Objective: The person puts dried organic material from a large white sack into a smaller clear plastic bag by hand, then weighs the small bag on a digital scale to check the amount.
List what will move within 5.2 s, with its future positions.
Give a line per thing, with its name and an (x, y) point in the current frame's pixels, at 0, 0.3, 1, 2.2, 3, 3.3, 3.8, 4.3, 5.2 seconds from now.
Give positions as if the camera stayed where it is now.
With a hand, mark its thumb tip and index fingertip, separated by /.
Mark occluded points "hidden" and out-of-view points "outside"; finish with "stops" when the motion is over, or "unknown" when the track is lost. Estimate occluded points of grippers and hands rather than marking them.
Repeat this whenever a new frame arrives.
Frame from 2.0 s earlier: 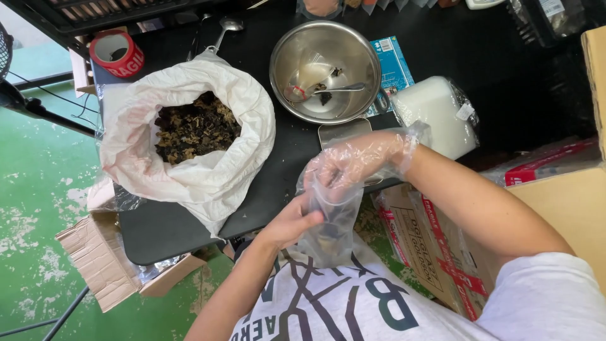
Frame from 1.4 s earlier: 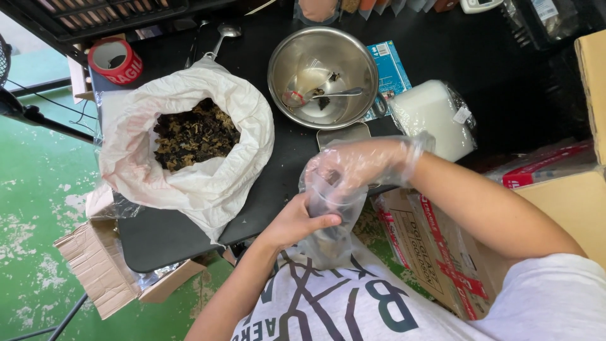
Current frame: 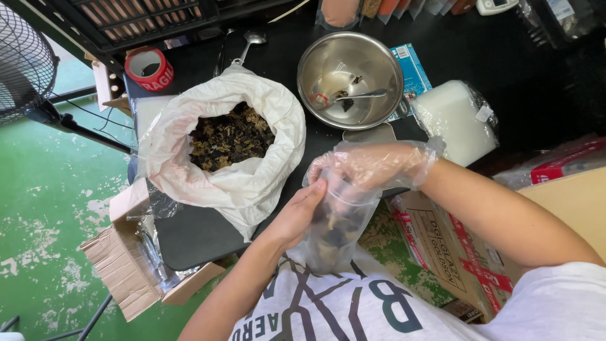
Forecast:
small clear zip pouch: (337, 225) (333, 227) (336, 223) (330, 230) (316, 168) (331, 178) (340, 201) (348, 219) (358, 216)
dark dried mushroom piece: (347, 104) (347, 104) (347, 104) (347, 104) (338, 99) (331, 96) hidden hidden hidden
left hand: (322, 181)/(338, 184) (331, 178)/(349, 194) (331, 171)/(347, 180) (344, 228)/(353, 209) (330, 158)/(324, 156) (343, 174)/(337, 170) (354, 199)/(348, 191) (340, 176)/(355, 158) (365, 199)/(373, 175)
right hand: (328, 205)/(327, 200) (342, 216)/(338, 217) (338, 214)/(336, 192) (325, 211)/(332, 207) (346, 107)/(346, 111) (340, 105)/(323, 86) (349, 176)/(332, 166) (362, 201)/(357, 204) (366, 191)/(373, 195)

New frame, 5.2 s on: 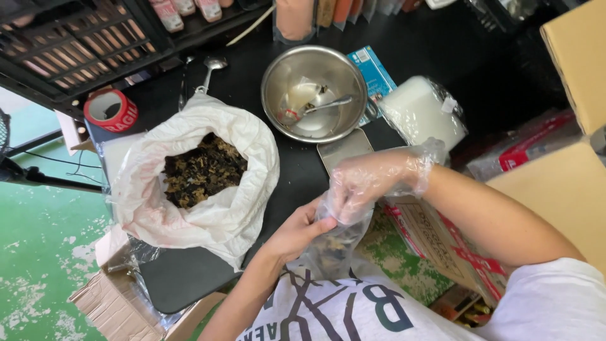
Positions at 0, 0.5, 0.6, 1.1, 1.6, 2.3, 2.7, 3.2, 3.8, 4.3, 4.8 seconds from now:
small clear zip pouch: (336, 237) (306, 205) (303, 199) (307, 205) (305, 203) (298, 200) (292, 195) (312, 216) (312, 233) (311, 235) (299, 213)
metal tablespoon: (316, 108) (316, 108) (316, 108) (299, 99) (312, 108) stops
left hand: (341, 217)/(346, 190) (300, 182)/(291, 211) (302, 171)/(299, 198) (308, 188)/(314, 197) (318, 210)/(315, 198) (319, 201)/(307, 183) (315, 190)/(289, 183) (317, 198)/(317, 195) (292, 198)/(300, 177) (312, 227)/(316, 179) (307, 197)/(306, 181)
right hand: (338, 213)/(347, 215) (304, 104)/(306, 110) (309, 109)/(312, 113) (319, 104)/(311, 102) (302, 111)/(309, 114) (290, 111)/(293, 113) (296, 152)/(284, 149) (322, 180)/(318, 179) (321, 201)/(325, 203) (303, 208)/(303, 212) (335, 94)/(338, 96)

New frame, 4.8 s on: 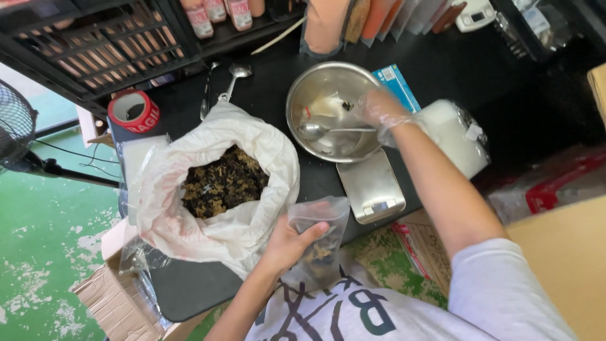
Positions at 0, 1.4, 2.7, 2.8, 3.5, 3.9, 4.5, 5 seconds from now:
small clear zip pouch: (319, 239) (345, 251) (363, 159) (361, 153) (379, 173) (391, 216) (371, 261) (373, 255)
stainless steel bowl: (338, 112) (338, 112) (335, 103) (331, 95) (324, 88) stops
metal tablespoon: (337, 130) (337, 130) (339, 123) (334, 116) (323, 107) stops
left hand: (329, 223)/(328, 206) (367, 255)/(354, 245) (380, 168)/(366, 148) (375, 160)/(355, 141) (395, 181)/(386, 156) (404, 215)/(393, 195) (391, 249)/(375, 248) (397, 242)/(383, 237)
right hand: (360, 115)/(363, 116) (364, 224)/(360, 220) (424, 189)/(420, 184) (407, 191)/(408, 182) (405, 189)/(426, 150) (404, 198)/(397, 178) (390, 252)/(375, 240) (386, 245)/(361, 219)

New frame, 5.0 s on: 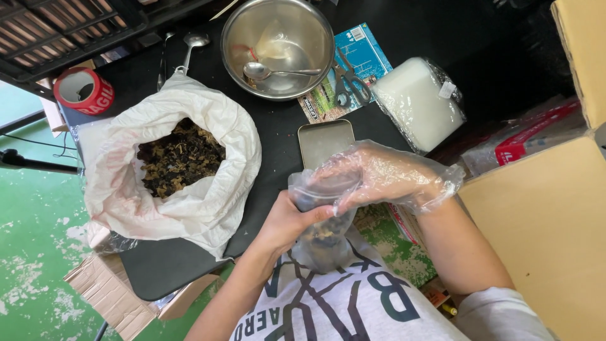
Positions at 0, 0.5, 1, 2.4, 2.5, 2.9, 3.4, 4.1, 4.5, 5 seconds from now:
small clear zip pouch: (324, 222) (320, 225) (319, 225) (328, 236) (326, 236) (328, 237) (323, 234) (328, 226) (333, 232) (332, 232)
left hand: (349, 207)/(337, 203) (340, 209)/(329, 214) (339, 204)/(334, 205) (335, 215)/(321, 229) (338, 213)/(325, 230) (325, 202)/(324, 212) (319, 197)/(319, 205) (322, 196)/(319, 199) (331, 196)/(333, 198) (328, 197)/(331, 199)
right hand: (335, 211)/(310, 185) (332, 215)/(320, 208) (335, 200)/(329, 200) (329, 203)/(345, 210) (333, 203)/(349, 209) (327, 205)/(347, 208) (348, 206)/(366, 208) (350, 198)/(370, 203) (338, 200)/(355, 212) (332, 200)/(341, 202)

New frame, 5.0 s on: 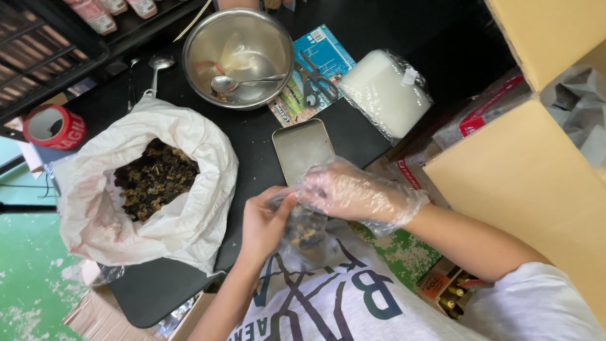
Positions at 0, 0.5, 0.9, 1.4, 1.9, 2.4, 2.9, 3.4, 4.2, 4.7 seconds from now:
small clear zip pouch: (303, 227) (308, 228) (304, 228) (306, 156) (307, 151) (307, 151) (339, 168) (466, 188) hidden hidden
left hand: (298, 195)/(301, 196) (296, 196)/(294, 203) (291, 196)/(293, 196) (287, 151)/(295, 142) (282, 171)/(270, 145) (281, 175)/(267, 149) (348, 181)/(336, 176) (456, 225)/(457, 203) (419, 172)/(426, 156) (276, 168)/(277, 158)
right hand: (300, 196)/(312, 198) (307, 196)/(317, 196) (330, 188)/(333, 194) (328, 150)/(331, 148) (342, 159)/(348, 117) (328, 158)/(329, 118) (355, 139)/(353, 139) (547, 161)/(551, 157) (472, 158)/(466, 145) (273, 168)/(275, 153)

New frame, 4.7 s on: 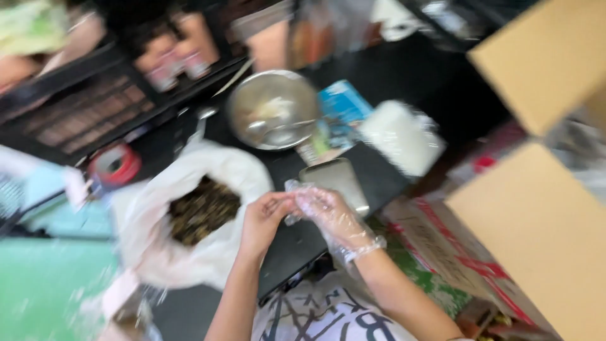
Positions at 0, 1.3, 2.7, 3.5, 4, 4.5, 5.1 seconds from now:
stack of empty frosted pouches: hidden (115, 253) (116, 246) outside outside outside outside
clear plastic wrapper: hidden (117, 258) (120, 256) outside outside outside outside
left hand: (292, 203)/(291, 195) (147, 285)/(139, 261) (129, 274)/(144, 252) outside outside outside outside
right hand: (292, 200)/(291, 189) (138, 303)/(131, 296) outside outside outside outside outside

